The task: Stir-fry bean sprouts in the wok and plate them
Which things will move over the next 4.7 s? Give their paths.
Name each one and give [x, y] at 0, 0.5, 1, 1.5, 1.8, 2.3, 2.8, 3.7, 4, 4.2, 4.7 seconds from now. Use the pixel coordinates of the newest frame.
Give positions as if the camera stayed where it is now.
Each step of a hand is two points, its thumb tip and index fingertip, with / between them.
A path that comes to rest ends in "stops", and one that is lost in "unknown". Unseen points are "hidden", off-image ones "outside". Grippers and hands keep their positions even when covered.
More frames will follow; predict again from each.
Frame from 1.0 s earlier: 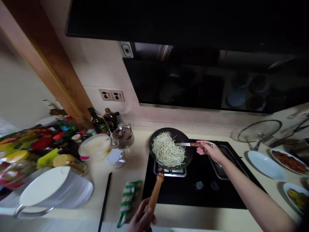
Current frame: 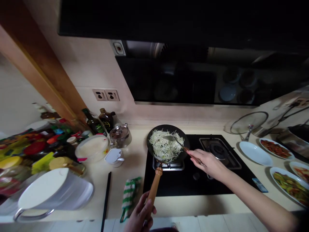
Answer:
metal spatula with wooden handle: [185, 150] [181, 149] [194, 140] [184, 124] [186, 131] [183, 156] [177, 147] [188, 139] [181, 128] [189, 137] [191, 151]
left hand: [151, 196]/[153, 191] [150, 196]/[152, 191] [152, 199]/[152, 192] [149, 196]/[152, 190] [149, 195]/[150, 190] [148, 196]/[149, 190] [148, 196]/[149, 189] [145, 197]/[150, 196] [145, 197]/[148, 197] stops
right hand: [190, 157]/[183, 152] [192, 166]/[184, 160] [195, 141]/[193, 140] [190, 121]/[189, 122] [194, 131]/[191, 132] [199, 178]/[190, 175] [186, 158]/[180, 156] [192, 139]/[191, 139] [189, 123]/[187, 125] [200, 138]/[197, 139] [208, 167]/[201, 167]

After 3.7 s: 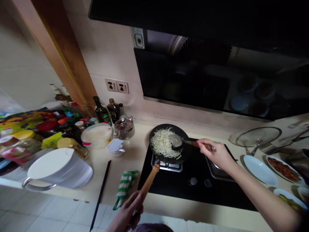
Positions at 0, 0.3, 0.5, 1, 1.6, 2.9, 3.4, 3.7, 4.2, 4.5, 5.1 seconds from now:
metal spatula with wooden handle: [192, 143] [187, 131] [194, 141] [194, 156] [178, 144] [186, 171] [193, 156] [190, 163] [200, 161] [197, 148] [184, 142]
bean sprouts: [165, 143] [166, 143] [171, 147] [171, 147] [168, 145] [166, 144] [169, 147] [167, 148] [168, 144] [164, 145] [167, 146]
left hand: [141, 193]/[145, 192] [141, 192]/[144, 193] [140, 190]/[143, 191] [140, 191]/[142, 193] [140, 191]/[143, 193] [141, 194]/[142, 197] [142, 195]/[143, 197] [142, 194]/[143, 197] [137, 191]/[142, 199] [135, 188]/[140, 198] [134, 186]/[138, 189]
right hand: [197, 144]/[195, 144] [196, 127]/[193, 129] [206, 145]/[202, 145] [210, 176]/[202, 174] [187, 157]/[182, 154] [199, 193]/[196, 185] [196, 170]/[196, 165] [199, 184]/[196, 176] [203, 171]/[200, 168] [203, 148]/[202, 150] [193, 149]/[188, 147]

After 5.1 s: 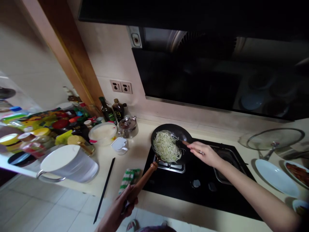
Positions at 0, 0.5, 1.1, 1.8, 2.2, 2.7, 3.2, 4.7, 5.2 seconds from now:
metal spatula with wooden handle: [184, 142] [187, 153] [201, 140] [207, 150] [193, 155] [184, 146] [189, 173] hidden [192, 148]
bean sprouts: [167, 146] [169, 146] [165, 143] [176, 150] [173, 148] [170, 147] [170, 150] hidden [170, 145]
right hand: [194, 150]/[189, 147] [200, 167]/[194, 165] [207, 140]/[206, 140] [229, 160]/[222, 159] [212, 175]/[204, 176] [196, 159]/[190, 158] [205, 189]/[197, 188] unknown

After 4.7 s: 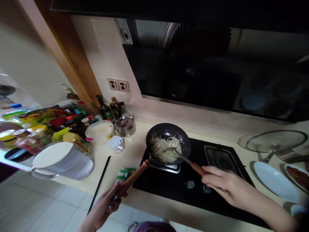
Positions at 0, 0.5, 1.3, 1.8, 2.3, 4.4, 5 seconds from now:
metal spatula with wooden handle: hidden [184, 149] [184, 152] [181, 165] [190, 151] [179, 169] [190, 164]
left hand: [121, 181]/[126, 183] [121, 182]/[127, 183] [126, 193]/[132, 193] [127, 195]/[131, 192] [133, 202]/[138, 198] [133, 198]/[136, 204] [133, 197]/[136, 202]

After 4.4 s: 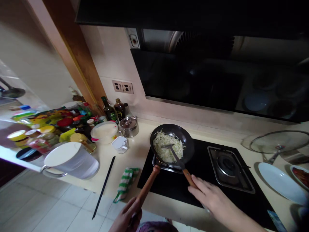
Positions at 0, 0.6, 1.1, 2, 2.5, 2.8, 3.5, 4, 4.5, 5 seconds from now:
metal spatula with wooden handle: [183, 168] [195, 163] [182, 143] [193, 123] [200, 155] [189, 158] [185, 161] [196, 162] [203, 144] [196, 134]
left hand: [140, 196]/[142, 202] [140, 196]/[142, 200] [138, 195]/[140, 201] [137, 192]/[138, 191] [137, 192]/[138, 192] [137, 193]/[139, 194] [137, 194]/[140, 194] [137, 194]/[140, 195] [136, 196]/[141, 196] [137, 194]/[141, 193]
right hand: [197, 186]/[186, 183] [208, 180]/[199, 176] [189, 145]/[187, 144] [199, 122]/[200, 121] [224, 170]/[215, 167] [207, 176]/[198, 175] [196, 172]/[189, 172] [222, 185]/[208, 183] [205, 143]/[203, 143] [200, 132]/[199, 133]

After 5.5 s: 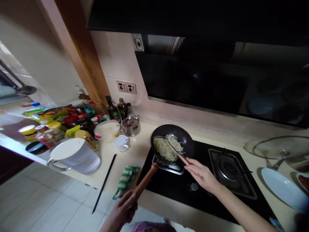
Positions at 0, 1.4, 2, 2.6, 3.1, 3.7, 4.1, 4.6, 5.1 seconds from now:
metal spatula with wooden handle: [180, 155] [190, 141] [193, 138] [187, 170] [181, 148] [179, 164] [182, 154] [188, 168] [201, 143]
right hand: [192, 168]/[186, 166] [195, 137]/[194, 138] [204, 136]/[203, 137] [205, 187]/[194, 184] [189, 166]/[183, 162] [191, 181]/[183, 179] [192, 173]/[185, 171] [208, 194]/[195, 189] [203, 143]/[201, 143]

